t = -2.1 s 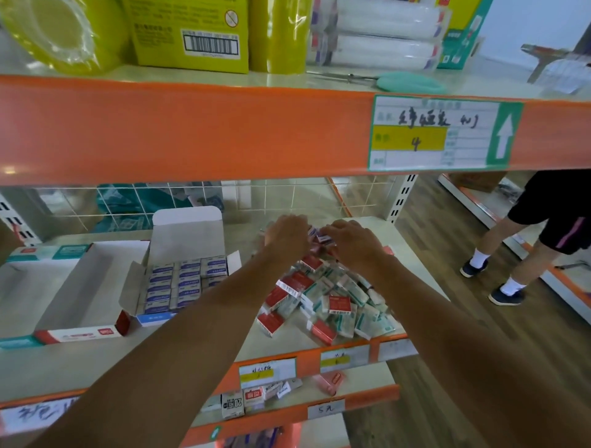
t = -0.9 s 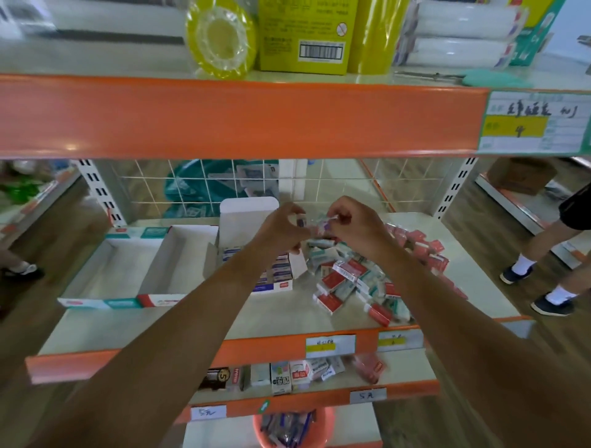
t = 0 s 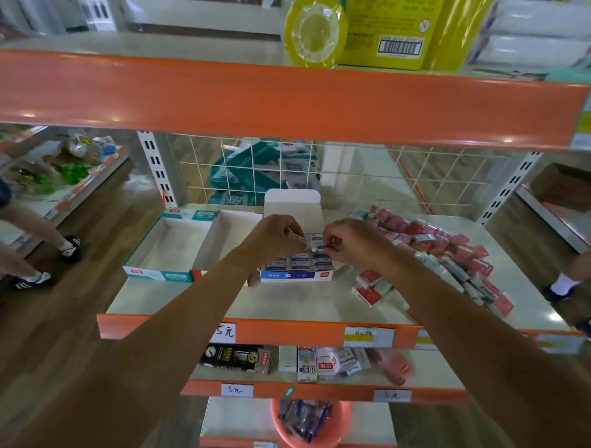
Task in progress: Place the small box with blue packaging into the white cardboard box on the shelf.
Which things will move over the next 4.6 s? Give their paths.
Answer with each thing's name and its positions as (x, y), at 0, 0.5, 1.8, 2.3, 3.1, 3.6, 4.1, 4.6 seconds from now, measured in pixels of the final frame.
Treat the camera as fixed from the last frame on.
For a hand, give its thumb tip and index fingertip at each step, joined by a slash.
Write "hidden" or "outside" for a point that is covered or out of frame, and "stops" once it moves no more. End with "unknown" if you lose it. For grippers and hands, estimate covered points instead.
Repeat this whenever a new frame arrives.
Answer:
small blue box: hidden hidden hidden hidden hidden (364, 220) (319, 261) (317, 267)
left hand: (305, 241)/(302, 235) (305, 249)/(303, 239) (338, 245)/(330, 237) (394, 236)/(392, 224) (395, 237)/(389, 224) (340, 236)/(327, 213) (309, 266)/(298, 236) (302, 266)/(295, 245)
right hand: (327, 251)/(327, 248) (322, 253)/(320, 247) (350, 244)/(343, 227) (420, 238)/(420, 226) (416, 241)/(422, 233) (362, 222)/(371, 221) (324, 255)/(325, 253) (320, 262)/(326, 263)

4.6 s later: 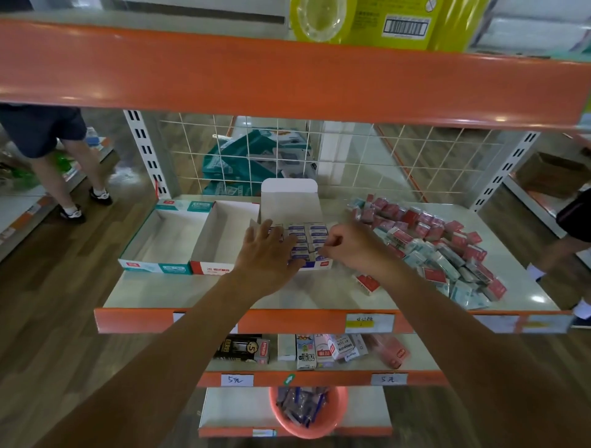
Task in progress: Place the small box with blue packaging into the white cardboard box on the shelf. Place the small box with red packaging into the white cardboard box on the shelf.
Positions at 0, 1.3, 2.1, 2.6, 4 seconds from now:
left hand: (302, 255)/(294, 234) (310, 254)/(300, 227) (352, 251)/(335, 216) (384, 242)/(389, 232) (299, 207)/(308, 210)
right hand: (320, 250)/(326, 252) (319, 241)/(318, 223) (352, 236)/(353, 213) (410, 235)/(411, 229) (342, 212)/(332, 210)

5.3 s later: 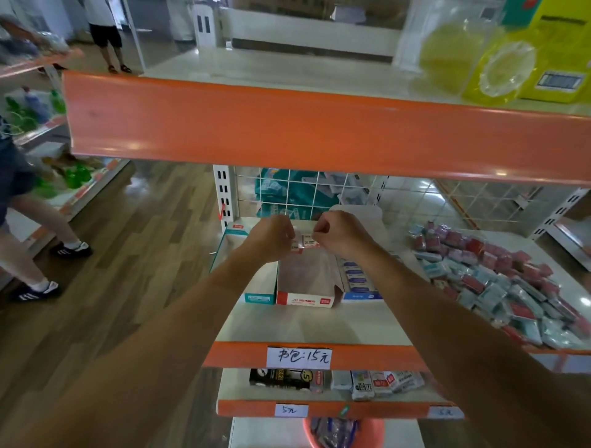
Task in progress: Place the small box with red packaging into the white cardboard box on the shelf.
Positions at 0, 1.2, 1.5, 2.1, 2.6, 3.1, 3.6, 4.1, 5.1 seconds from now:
left hand: (287, 238)/(293, 236) (298, 245)/(299, 232) (299, 246)/(299, 231) (298, 247)/(302, 231) (301, 248)/(300, 235) (327, 222)/(319, 205) (455, 253)/(445, 220) (480, 281)/(463, 259) (439, 306)/(425, 292)
right hand: (315, 234)/(314, 235) (320, 239)/(321, 234) (321, 243)/(322, 239) (320, 236)/(318, 230) (318, 238)/(316, 227) (345, 229)/(348, 209) (460, 264)/(464, 236) (496, 295)/(494, 268) (444, 317)/(449, 302)

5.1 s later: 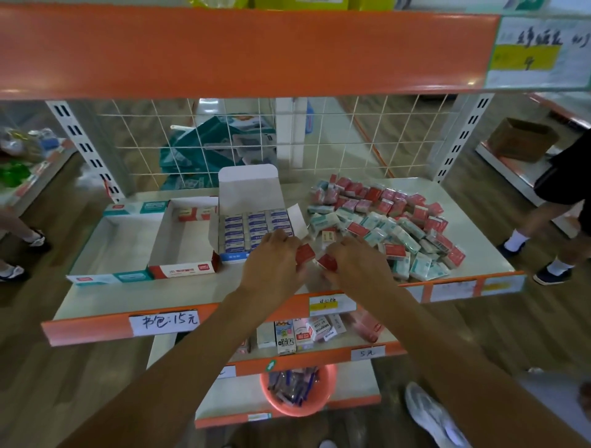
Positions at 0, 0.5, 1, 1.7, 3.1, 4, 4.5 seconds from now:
small red box: (305, 254) (280, 235) (232, 244) (167, 218) (170, 212) (187, 219) (191, 219)
small red box: (328, 263) (307, 229) (262, 224) (188, 211) (201, 215) stops
left hand: (306, 255)/(298, 243) (293, 236)/(286, 230) (242, 253)/(233, 236) (181, 226)/(168, 214) (178, 219)/(170, 208) (181, 215)/(181, 201) (185, 217)/(184, 202)
right hand: (320, 265)/(329, 250) (310, 227)/(312, 226) (269, 223)/(256, 214) (198, 205)/(190, 197) (205, 218)/(210, 203) (206, 216)/(213, 206) (205, 212)/(208, 202)

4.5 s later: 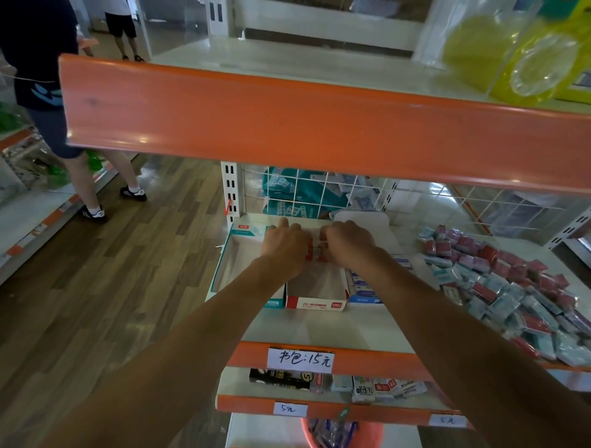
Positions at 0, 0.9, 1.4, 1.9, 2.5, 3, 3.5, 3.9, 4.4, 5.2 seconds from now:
small red box: hidden hidden hidden hidden (453, 266) (395, 244) (330, 234) (308, 235) (300, 249) (306, 263)
small red box: hidden hidden hidden hidden (485, 264) (416, 250) (375, 244) (342, 247) (327, 241) (322, 263)
left hand: (309, 249)/(306, 233) (463, 280)/(467, 261) (462, 303)/(464, 293) (475, 293)/(475, 283) (447, 270)/(445, 258) (402, 253)/(399, 238) (342, 252)/(341, 231) (315, 241)/(314, 228) (308, 259)/(295, 241) (304, 259)/(302, 239)
right hand: (326, 246)/(326, 237) (484, 294)/(487, 274) (486, 293)/(485, 283) (480, 290)/(477, 278) (483, 259)/(482, 274) (416, 256)/(408, 242) (363, 245)/(369, 237) (337, 252)/(346, 247) (318, 249)/(326, 238) (319, 262)/(321, 243)

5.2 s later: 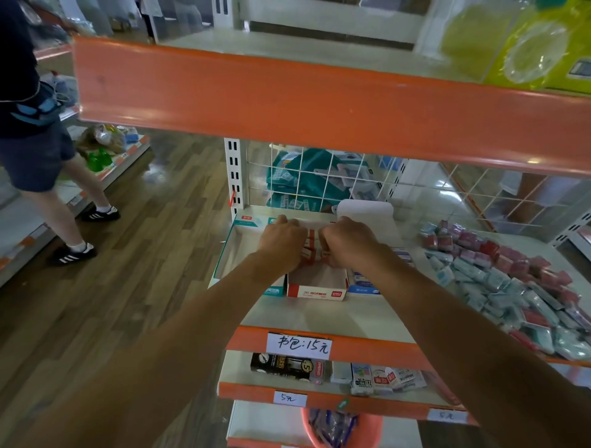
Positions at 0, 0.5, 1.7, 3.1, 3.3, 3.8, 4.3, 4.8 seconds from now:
small red box: hidden hidden hidden hidden hidden (493, 254) (511, 250) (455, 234)
small red box: hidden hidden hidden hidden (517, 269) (523, 265) (528, 261) (482, 241)
left hand: (305, 250)/(304, 231) (305, 254)/(306, 230) (343, 231)/(340, 202) (495, 263)/(484, 244) (488, 258)/(481, 244) (481, 260)/(486, 252) (512, 244)/(508, 242) (445, 237)/(454, 227)
right hand: (320, 253)/(323, 235) (319, 252)/(323, 236) (361, 228)/(366, 207) (523, 273)/(519, 268) (522, 264)/(515, 268) (534, 264)/(526, 262) (529, 258)/(527, 255) (480, 253)/(479, 236)

